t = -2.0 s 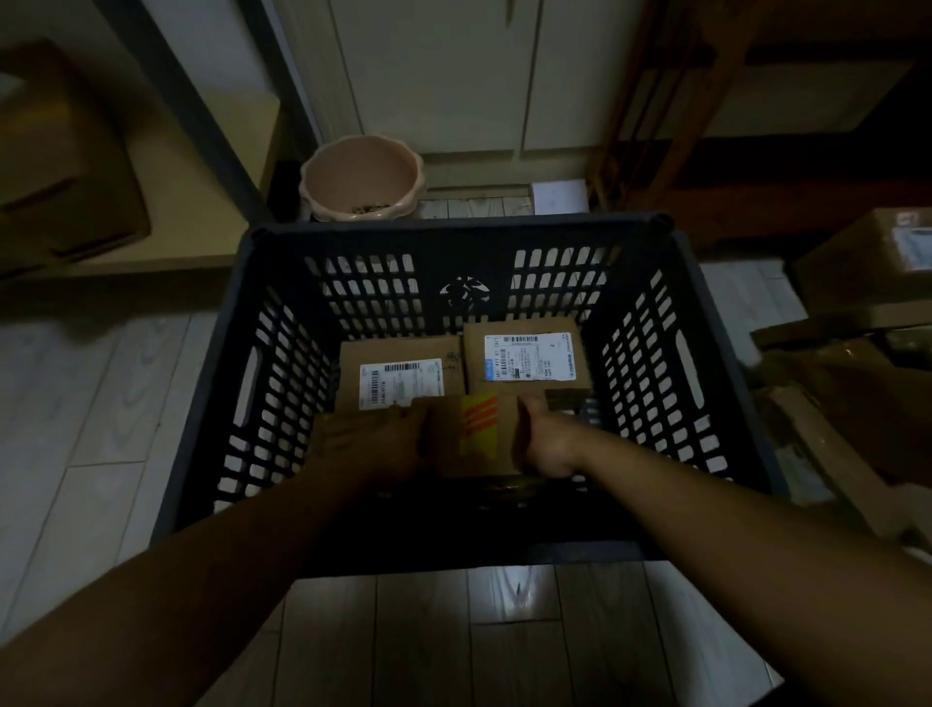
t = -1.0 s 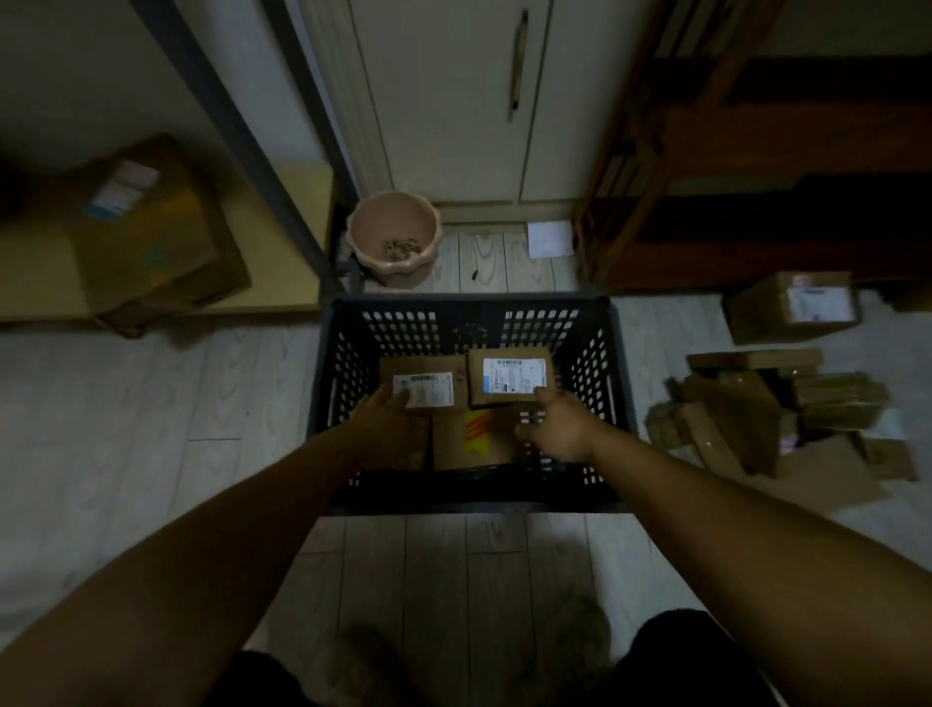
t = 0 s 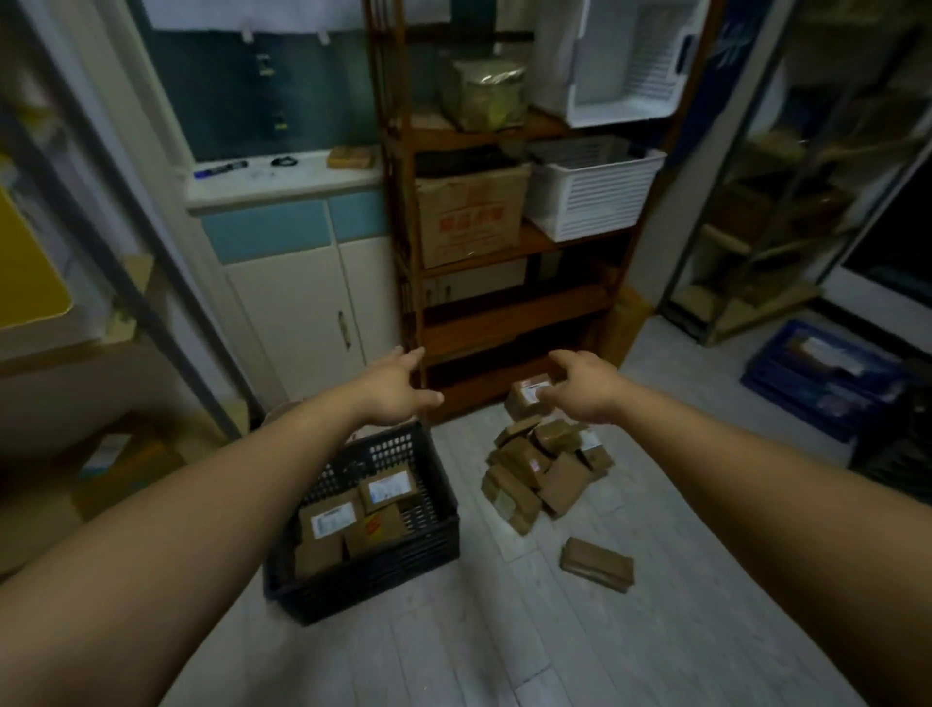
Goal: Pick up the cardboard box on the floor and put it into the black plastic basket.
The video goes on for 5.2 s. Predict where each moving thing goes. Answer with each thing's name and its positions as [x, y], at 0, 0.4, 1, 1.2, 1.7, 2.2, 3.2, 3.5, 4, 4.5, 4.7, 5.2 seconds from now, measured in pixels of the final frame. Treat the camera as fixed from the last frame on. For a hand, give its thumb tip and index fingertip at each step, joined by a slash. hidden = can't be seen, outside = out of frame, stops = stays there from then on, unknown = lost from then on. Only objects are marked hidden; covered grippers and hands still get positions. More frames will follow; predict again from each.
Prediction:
flat cardboard box with white and red tape: [597, 564] [597, 564] [597, 564] [597, 564] [597, 564] [597, 564] [592, 501] [605, 473] [629, 364] [537, 337] [464, 366] [365, 346]
left hand: [443, 392]/[418, 344] [697, 388]/[661, 332] [744, 323]/[710, 288] [730, 329]/[696, 300] [660, 438]/[631, 424] [595, 556]/[571, 519] [578, 501]/[565, 497] [593, 481]/[576, 475] [612, 369]/[584, 365] [513, 346]/[467, 348] [426, 374]/[393, 368] [320, 347]/[305, 345]
right hand: [532, 384]/[551, 344] [814, 412]/[819, 363] [840, 348]/[840, 318] [825, 334]/[824, 312] [709, 430]/[695, 414] [634, 567]/[614, 532] [615, 480]/[608, 476] [627, 452]/[620, 444] [663, 333]/[644, 321] [580, 295]/[559, 284] [509, 322]/[493, 315] [401, 332]/[398, 306]

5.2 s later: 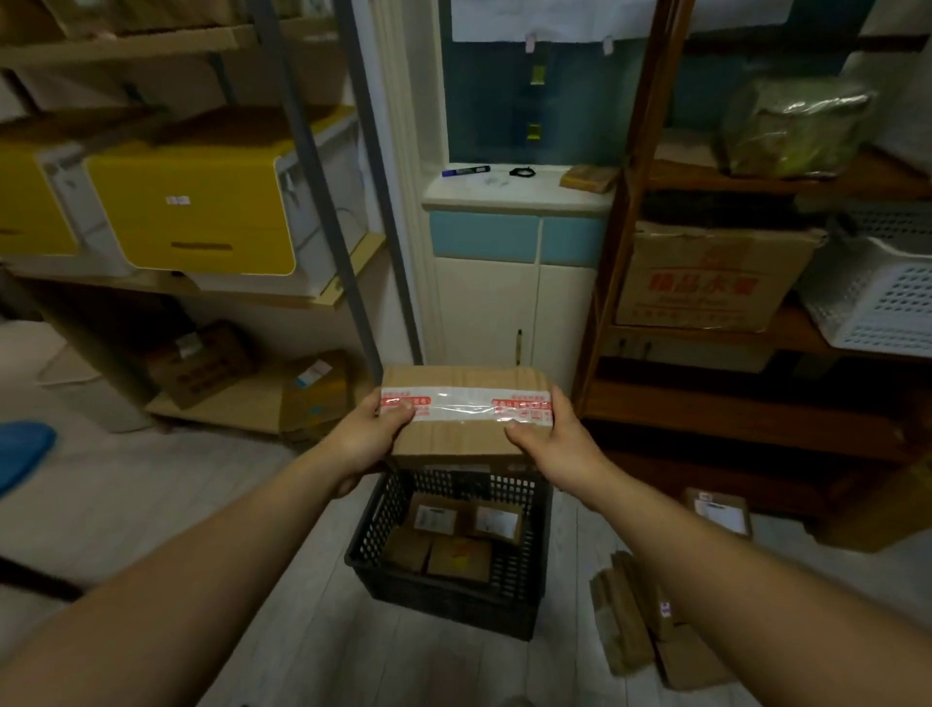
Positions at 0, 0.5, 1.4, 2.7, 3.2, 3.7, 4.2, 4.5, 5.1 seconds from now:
flat cardboard box with white and red tape: [465, 414] [446, 388] [445, 495] [437, 505] stops
left hand: [413, 400]/[407, 387] [412, 369]/[405, 360] [428, 509]/[426, 477] [425, 497]/[420, 475] [403, 429]/[399, 406] [433, 440]/[441, 388] [755, 648]/[739, 531] outside/[919, 636] outside/[929, 520]
right hand: [505, 419]/[523, 383] [459, 384]/[501, 357] [442, 502]/[465, 478] [453, 503]/[469, 495] [475, 440]/[498, 433] [567, 521]/[618, 514] outside outside outside

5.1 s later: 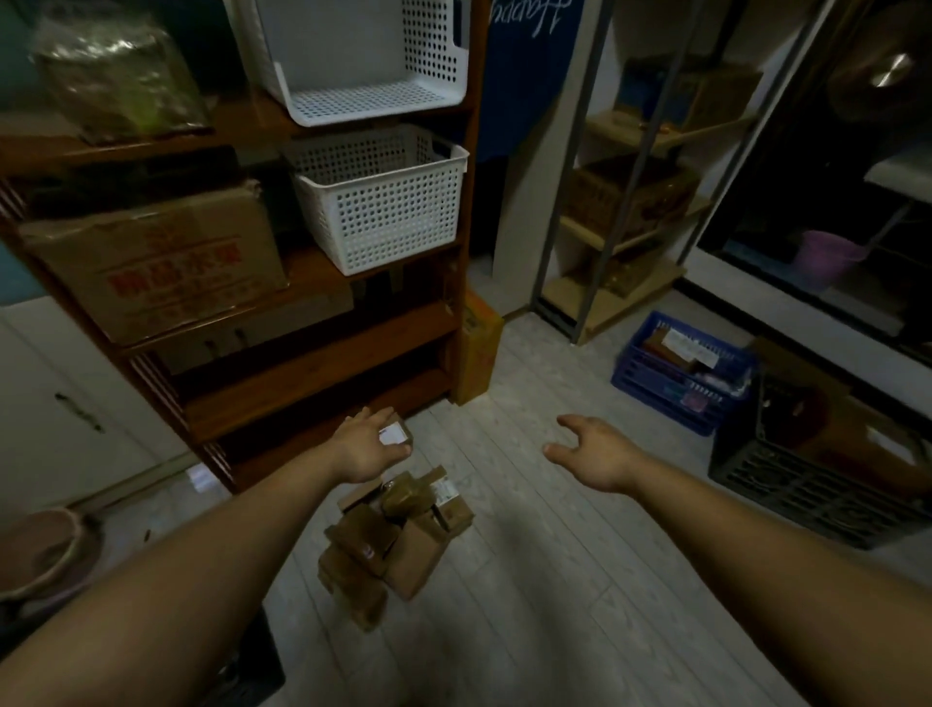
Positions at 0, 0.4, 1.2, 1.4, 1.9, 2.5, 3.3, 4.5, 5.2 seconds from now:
small box wrapped in glossy yellowish tape: [406, 496] [406, 496] [413, 493] [409, 494] [410, 487] [403, 419] [164, 458] outside outside
left hand: [412, 445]/[390, 403] [416, 426]/[382, 407] [414, 507]/[392, 479] [413, 508]/[392, 474] [412, 488]/[395, 473] [390, 412]/[369, 413] [98, 506]/[10, 465] outside outside
right hand: [540, 442]/[560, 411] [505, 403]/[508, 383] [438, 496]/[433, 482] [428, 504]/[419, 482] [430, 490]/[427, 463] [424, 406]/[420, 383] [206, 430]/[207, 340] outside outside/[1, 584]

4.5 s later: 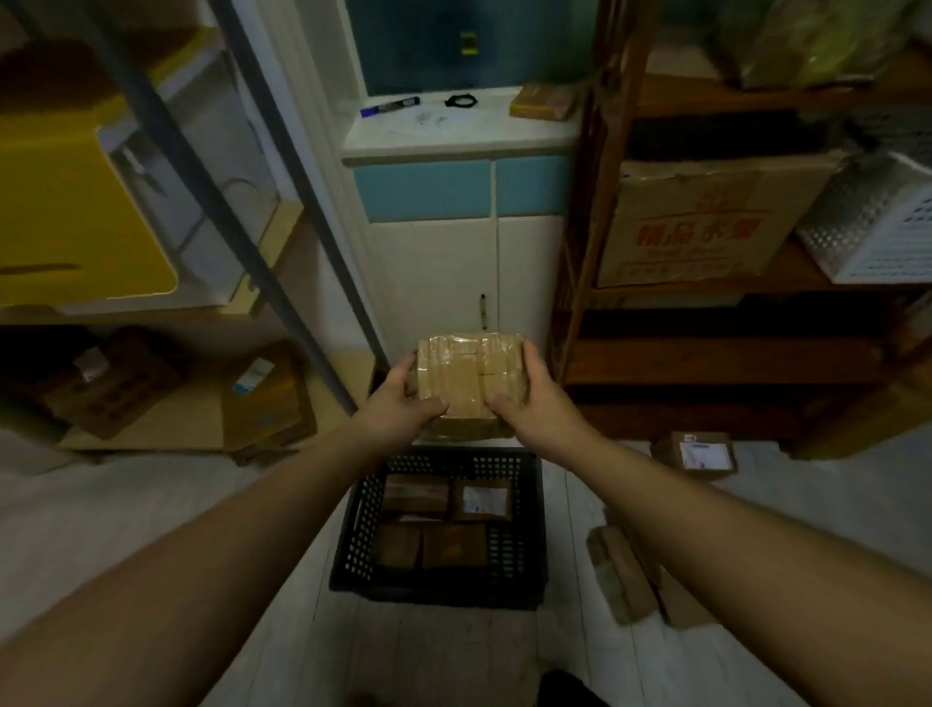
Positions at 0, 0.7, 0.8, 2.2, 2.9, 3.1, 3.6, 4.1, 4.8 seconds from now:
small box wrapped in glossy yellowish tape: [470, 382] [438, 454] [447, 469] [467, 494] stops
left hand: [449, 398]/[423, 349] [421, 464]/[423, 443] [431, 480]/[431, 458] [414, 488]/[406, 453] [505, 519]/[510, 425] [644, 604]/[646, 473] outside outside outside/[925, 535]
right hand: [485, 392]/[515, 330] [433, 484]/[459, 434] [445, 494]/[464, 450] [465, 484]/[481, 474] [688, 581]/[742, 541] outside outside outside outside

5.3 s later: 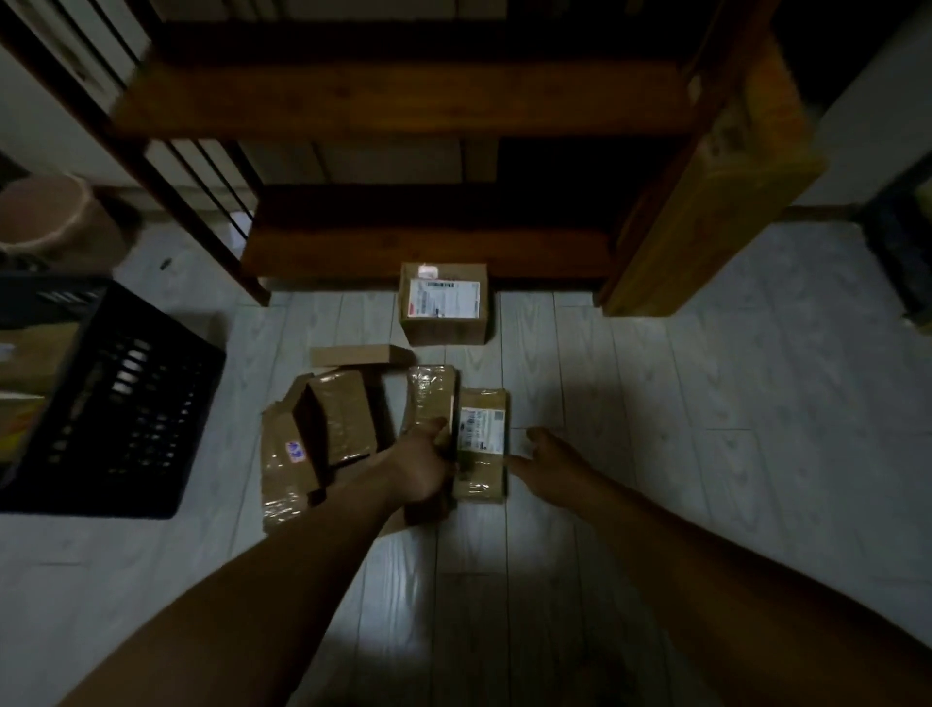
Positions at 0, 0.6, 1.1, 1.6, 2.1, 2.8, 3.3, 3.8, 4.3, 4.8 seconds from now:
long cardboard box with white barcode label: [481, 443] [486, 430] [345, 117] hidden hidden hidden hidden outside outside outside
left hand: [452, 464]/[465, 435] [466, 453]/[469, 424] [194, 222]/[238, 22] unknown
right hand: [503, 455]/[520, 433] [494, 448]/[495, 429] [323, 176]/[438, 110] unknown

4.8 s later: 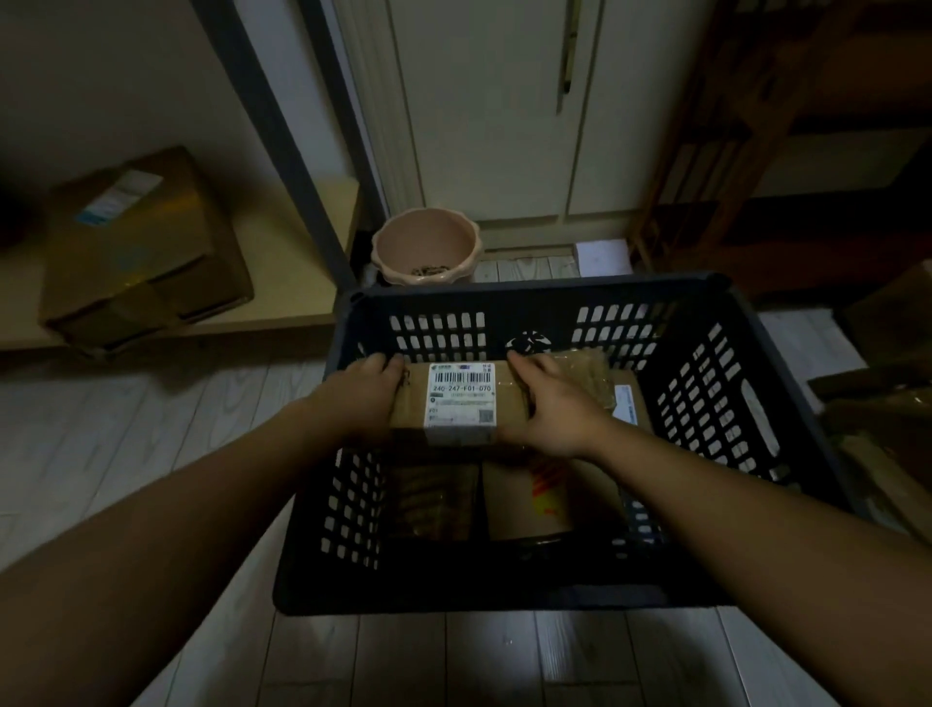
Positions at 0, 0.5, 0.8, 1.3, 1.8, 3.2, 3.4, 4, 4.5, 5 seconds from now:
long cardboard box with white barcode label: [456, 401] [448, 366] [451, 360] stops
left hand: [415, 432]/[403, 345] [404, 374]/[405, 328] [409, 380]/[409, 326] [452, 212]/[399, 162] unknown
right hand: [489, 434]/[510, 344] [483, 382]/[489, 333] [487, 392]/[490, 342] [713, 146]/[731, 160] unknown

